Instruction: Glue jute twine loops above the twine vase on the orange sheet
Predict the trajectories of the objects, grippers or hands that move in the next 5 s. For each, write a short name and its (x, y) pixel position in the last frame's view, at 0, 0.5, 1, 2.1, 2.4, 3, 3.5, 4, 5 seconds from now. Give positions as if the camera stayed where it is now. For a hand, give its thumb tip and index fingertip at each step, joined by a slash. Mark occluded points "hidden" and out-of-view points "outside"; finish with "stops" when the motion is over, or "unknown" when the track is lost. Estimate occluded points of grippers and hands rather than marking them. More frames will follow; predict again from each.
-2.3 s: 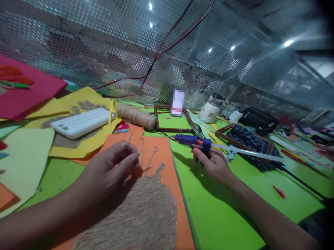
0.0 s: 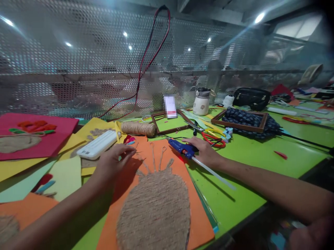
blue hot glue gun: (182, 149) (183, 148) (184, 146) (187, 138) (185, 129) (183, 131) stops
short jute twine piece: (136, 147) (141, 157) (142, 156) (131, 146) (133, 146) (134, 145) (168, 138) (163, 149) (167, 149)
left hand: (133, 152)/(134, 153) (140, 160)/(140, 160) (140, 158)/(139, 160) (126, 146)/(126, 153) (130, 150)/(129, 153) (130, 147)/(129, 153) (164, 144)/(164, 149) (163, 144)/(160, 147) (162, 145)/(161, 149)
right hand: (188, 153)/(181, 143) (187, 154)/(181, 143) (194, 148)/(183, 140) (199, 142)/(189, 132) (197, 132)/(187, 124) (188, 132)/(184, 131) (179, 138)/(179, 141) (168, 145)/(163, 150) (169, 149)/(170, 151)

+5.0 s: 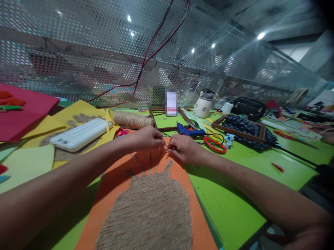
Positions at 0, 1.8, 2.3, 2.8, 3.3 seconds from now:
short jute twine piece: (166, 149) (167, 142) (167, 142) hidden hidden
left hand: (161, 143)/(160, 148) (168, 141)/(168, 145) (168, 140)/(168, 143) unknown
right hand: (168, 149)/(169, 151) (171, 145)/(173, 149) (169, 143)/(169, 148) (174, 141)/(171, 144) (186, 136)/(181, 139)

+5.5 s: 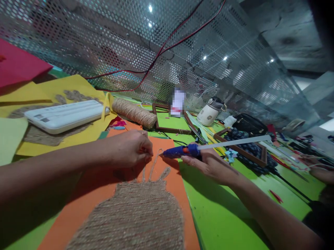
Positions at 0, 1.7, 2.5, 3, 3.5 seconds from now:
right hand: (181, 158)/(184, 166) (179, 157)/(184, 165) (183, 155)/(196, 165) (182, 157)/(190, 167) (183, 155)/(191, 165)

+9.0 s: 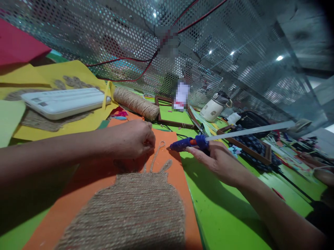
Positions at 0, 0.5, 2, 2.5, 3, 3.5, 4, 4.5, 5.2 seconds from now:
blue hot glue gun: (190, 144) (187, 142) (189, 128) (194, 130) stops
left hand: (153, 150)/(148, 154) (154, 150)/(147, 154) (165, 142)/(158, 147) unknown
right hand: (187, 149)/(200, 161) (186, 146)/(191, 158) (193, 133)/(187, 130) (175, 148)/(174, 149) (171, 144)/(172, 150) (169, 146)/(170, 151) (168, 145)/(169, 150) (171, 149)/(172, 152) (169, 149)/(170, 152)

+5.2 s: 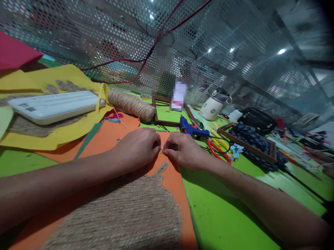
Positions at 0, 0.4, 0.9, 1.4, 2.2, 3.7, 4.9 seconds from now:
left hand: (157, 146)/(154, 151) (161, 147)/(156, 153) (151, 148)/(149, 155) (149, 147)/(150, 155) (152, 147)/(153, 154) stops
right hand: (165, 151)/(166, 154) (164, 151)/(163, 153) (164, 150)/(161, 152) (165, 149)/(159, 152) (165, 152)/(159, 158) (163, 153)/(163, 160) (163, 151)/(160, 156)

